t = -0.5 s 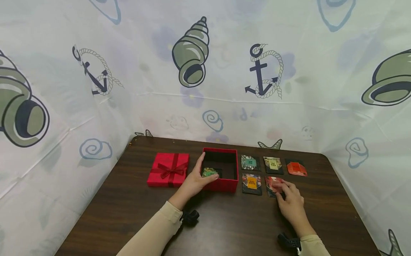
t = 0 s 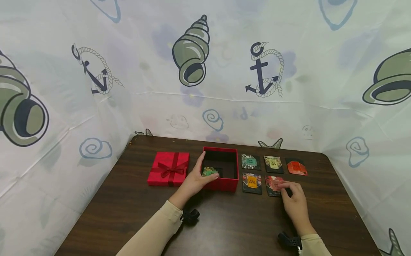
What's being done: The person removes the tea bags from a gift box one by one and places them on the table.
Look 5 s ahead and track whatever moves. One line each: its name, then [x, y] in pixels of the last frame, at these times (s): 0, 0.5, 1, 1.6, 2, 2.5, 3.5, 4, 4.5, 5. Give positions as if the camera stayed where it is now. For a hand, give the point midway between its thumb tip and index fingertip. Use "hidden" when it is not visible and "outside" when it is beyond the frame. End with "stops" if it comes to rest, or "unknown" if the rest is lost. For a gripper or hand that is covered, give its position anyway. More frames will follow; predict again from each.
green and black tea bag: [211, 171] [211, 171] [211, 171] [211, 171] [211, 171] [211, 171] [211, 171] [206, 172] [210, 164] [209, 160]
right hand: [274, 187] [280, 187] [252, 168] [213, 160] [204, 158] [204, 163] [202, 170] [203, 172] [206, 156] [206, 151]

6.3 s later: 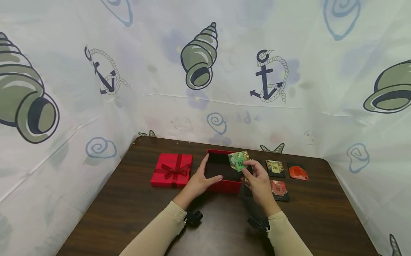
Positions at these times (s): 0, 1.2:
green and black tea bag: [239, 161] [302, 193]
right hand: [237, 165] [300, 194]

